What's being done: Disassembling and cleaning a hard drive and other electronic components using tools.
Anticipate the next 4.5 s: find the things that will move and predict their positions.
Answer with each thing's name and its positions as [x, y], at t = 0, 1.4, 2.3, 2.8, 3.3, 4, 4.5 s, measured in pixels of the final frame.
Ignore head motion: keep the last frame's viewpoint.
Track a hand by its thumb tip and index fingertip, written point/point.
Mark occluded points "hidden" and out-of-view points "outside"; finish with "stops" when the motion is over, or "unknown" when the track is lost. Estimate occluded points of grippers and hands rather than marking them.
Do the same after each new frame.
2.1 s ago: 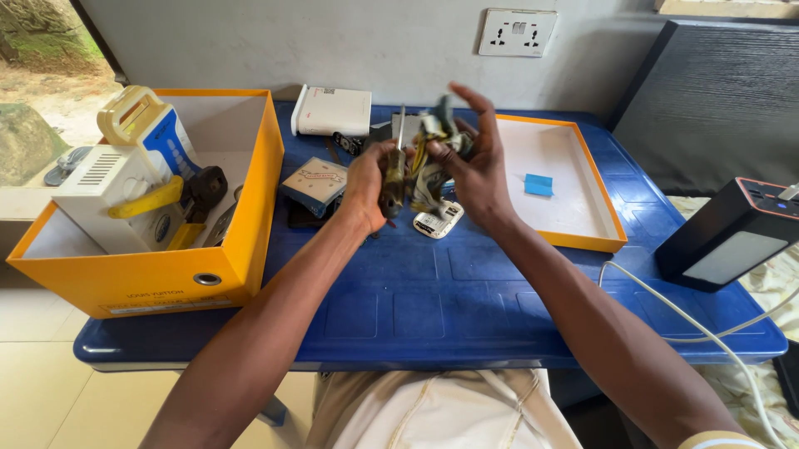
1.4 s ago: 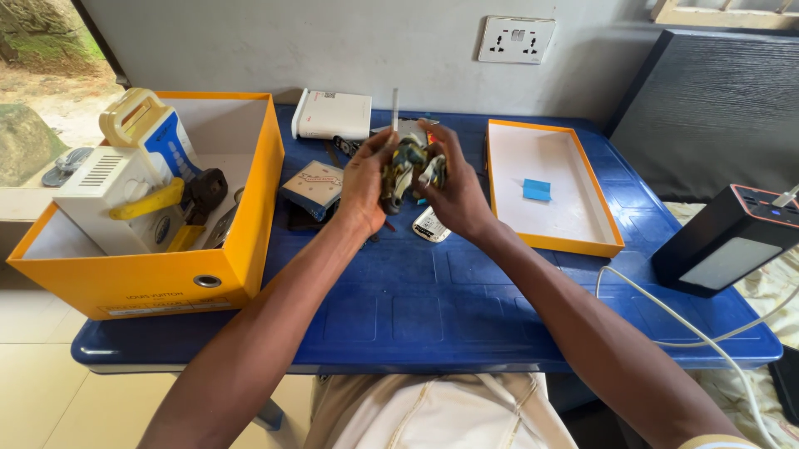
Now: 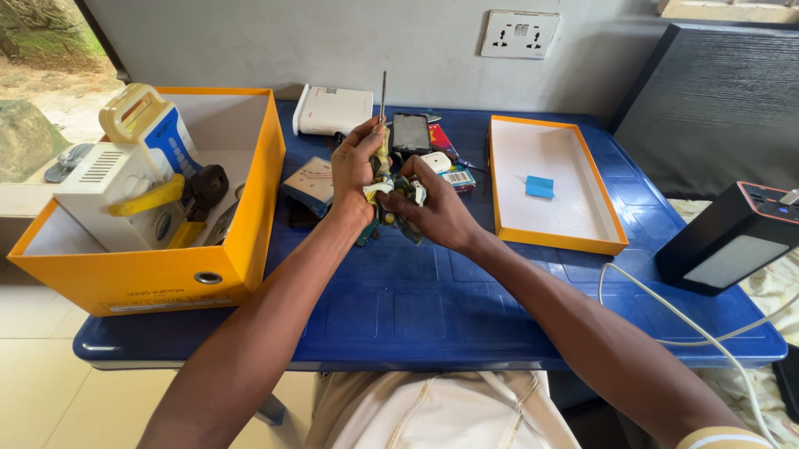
yellow and black handled screwdriver: [382, 143] [416, 141] [406, 145] [403, 147] [383, 150] [395, 149] [405, 147]
camouflage patterned cleaning cloth: [398, 202] [433, 161] [424, 177] [422, 175] [406, 203] [416, 184] [423, 175]
left hand: [380, 129]/[385, 121] [407, 136]/[416, 124] [411, 139]/[411, 130] [405, 139]/[408, 135] [388, 127]/[380, 130] [395, 132]/[394, 131] [400, 134]/[410, 128]
right hand: [383, 200]/[399, 185] [427, 146]/[433, 152] [413, 168]/[416, 171] [413, 169]/[413, 170] [391, 203]/[401, 194] [403, 181]/[410, 177] [418, 169]/[417, 166]

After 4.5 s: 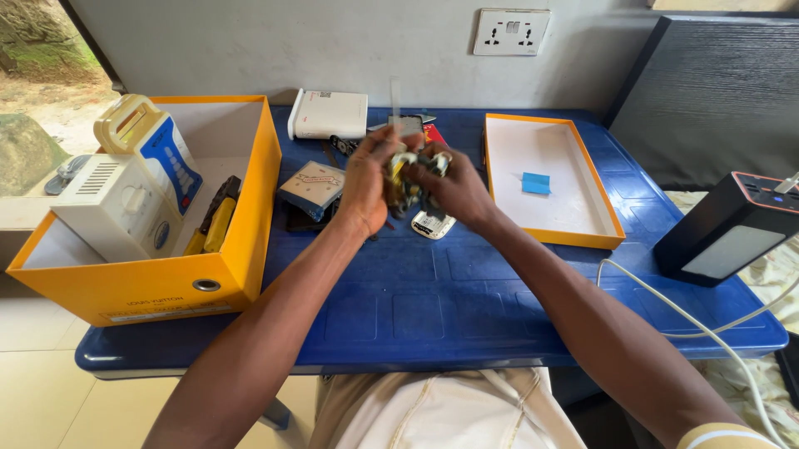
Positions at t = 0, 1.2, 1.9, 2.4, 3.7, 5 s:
yellow and black handled screwdriver: [397, 147] [373, 147] [361, 146] [360, 146] [362, 141] [343, 151]
camouflage patterned cleaning cloth: [416, 175] [407, 183] [394, 192] [404, 172] [405, 174] [401, 226]
left hand: [392, 135]/[401, 127] [381, 131]/[370, 131] [371, 129]/[353, 133] [355, 126]/[353, 128] [375, 127]/[358, 125] [334, 115]/[337, 130]
right hand: [411, 168]/[410, 165] [396, 180]/[399, 163] [387, 199]/[403, 178] [397, 177]/[409, 167] [399, 178]/[410, 160] [390, 238]/[396, 208]

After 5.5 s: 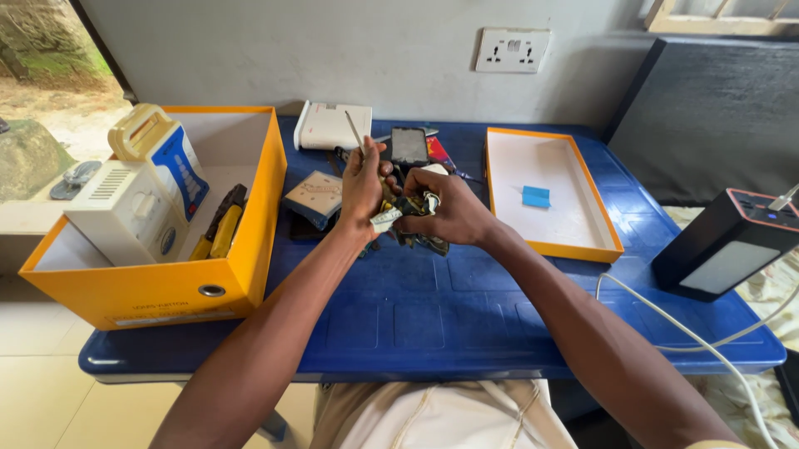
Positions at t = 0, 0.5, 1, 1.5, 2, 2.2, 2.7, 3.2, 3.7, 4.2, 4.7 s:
yellow and black handled screwdriver: [376, 166] [382, 166] [387, 167] [391, 169] [403, 166] [418, 160] [430, 166] [425, 170] [437, 191] [432, 170] [436, 169]
camouflage patterned cleaning cloth: [409, 217] [416, 197] [417, 203] [417, 200] [420, 193] [430, 175] [452, 156] [442, 164] [467, 147] [457, 154] [458, 157]
left hand: [367, 138]/[383, 151] [372, 140]/[398, 150] [385, 152]/[405, 145] [386, 151]/[406, 149] [401, 153]/[410, 158] [404, 159]/[419, 155] [424, 170]/[433, 158] [413, 170]/[417, 181] [429, 172]/[438, 194] [435, 174]/[425, 169] [424, 169]/[435, 175]
right hand: [404, 228]/[414, 202] [393, 200]/[409, 188] [394, 200]/[409, 190] [395, 203]/[409, 191] [401, 194]/[413, 181] [415, 175]/[431, 164] [446, 144]/[456, 143] [431, 160]/[431, 162] [464, 137]/[474, 121] [442, 153]/[453, 140] [443, 155]/[459, 131]

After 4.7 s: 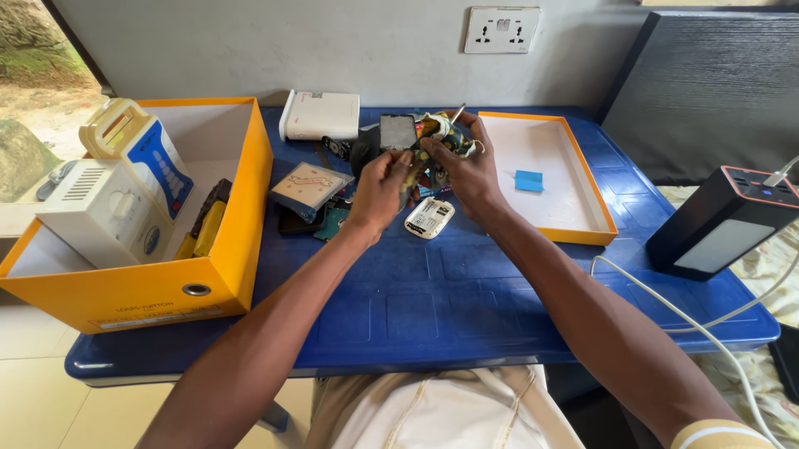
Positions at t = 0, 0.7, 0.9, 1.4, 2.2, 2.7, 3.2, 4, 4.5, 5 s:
yellow and black handled screwdriver: [422, 156] [422, 157] [430, 155] [428, 153] [441, 165] [427, 154] [440, 160] [401, 147] stops
camouflage patterned cleaning cloth: [443, 142] [441, 144] [451, 134] [447, 138] [478, 126] [451, 132] [487, 121] [416, 153] [412, 160] [413, 165]
left hand: [409, 156]/[421, 162] [410, 161]/[410, 160] [411, 150]/[430, 168] [437, 174]/[421, 171] [440, 184]/[420, 178] [428, 180]/[413, 171] [440, 180]/[434, 192] [388, 147]/[400, 154] stops
right hand: [427, 141]/[444, 115] [424, 149]/[433, 115] [433, 137]/[447, 98] [429, 140]/[440, 106] [471, 118]/[484, 105] [447, 125]/[441, 118] [486, 104]/[477, 106] [410, 160]/[420, 140] [417, 164]/[412, 141] [422, 170]/[408, 144]

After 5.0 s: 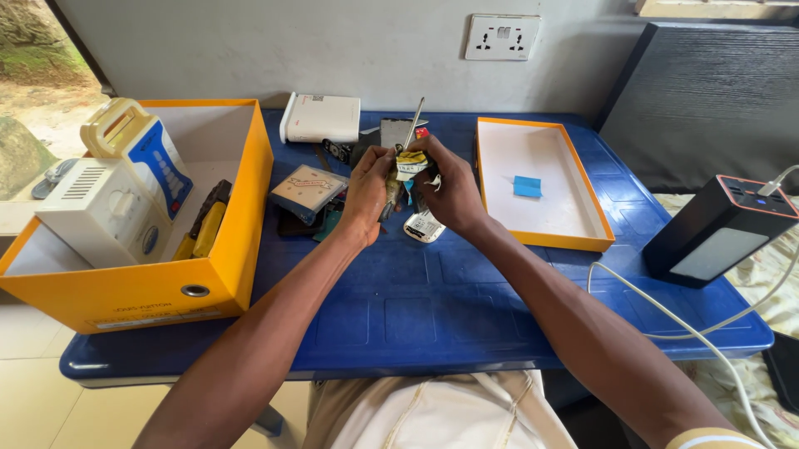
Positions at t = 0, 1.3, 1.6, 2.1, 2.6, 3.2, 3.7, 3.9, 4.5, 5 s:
camouflage patterned cleaning cloth: [416, 171] [416, 185] [419, 171] [413, 173] [407, 184] [408, 182] [411, 183] [410, 185] [407, 187] [424, 167]
right hand: [425, 176]/[412, 151] [424, 192]/[404, 164] [431, 184]/[415, 151] [427, 187]/[406, 157] [423, 190]/[400, 165] [424, 188]/[400, 163] [425, 195]/[405, 166] [426, 192]/[403, 164] [426, 192]/[398, 167] [437, 175]/[420, 147]

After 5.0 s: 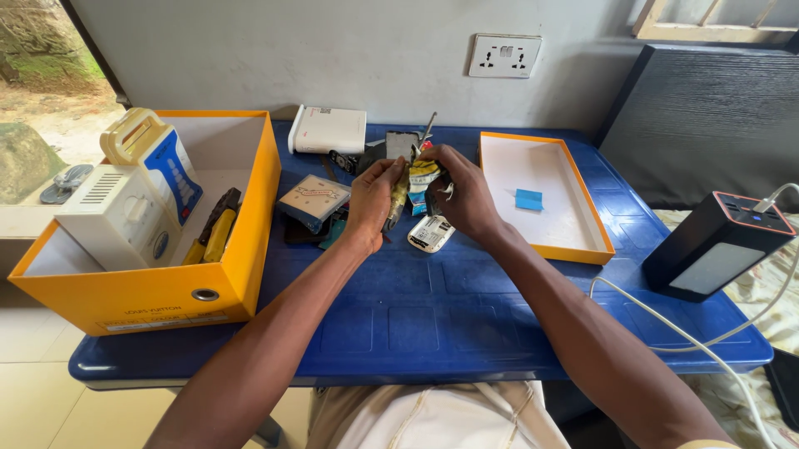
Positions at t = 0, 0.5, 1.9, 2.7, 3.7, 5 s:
yellow and black handled screwdriver: [407, 171] [403, 170] [397, 165] [394, 165] [374, 155] [376, 162]
camouflage patterned cleaning cloth: [427, 178] [420, 183] [410, 199] [415, 194] [402, 224] [395, 218]
left hand: [399, 160]/[411, 165] [394, 157]/[403, 167] [385, 156]/[400, 159] [385, 147]/[414, 164] [366, 138]/[388, 148] [375, 144]/[390, 150]
right hand: [440, 186]/[423, 159] [432, 193]/[416, 162] [424, 207]/[402, 183] [426, 205]/[408, 177] [406, 228]/[390, 204] [412, 218]/[392, 197]

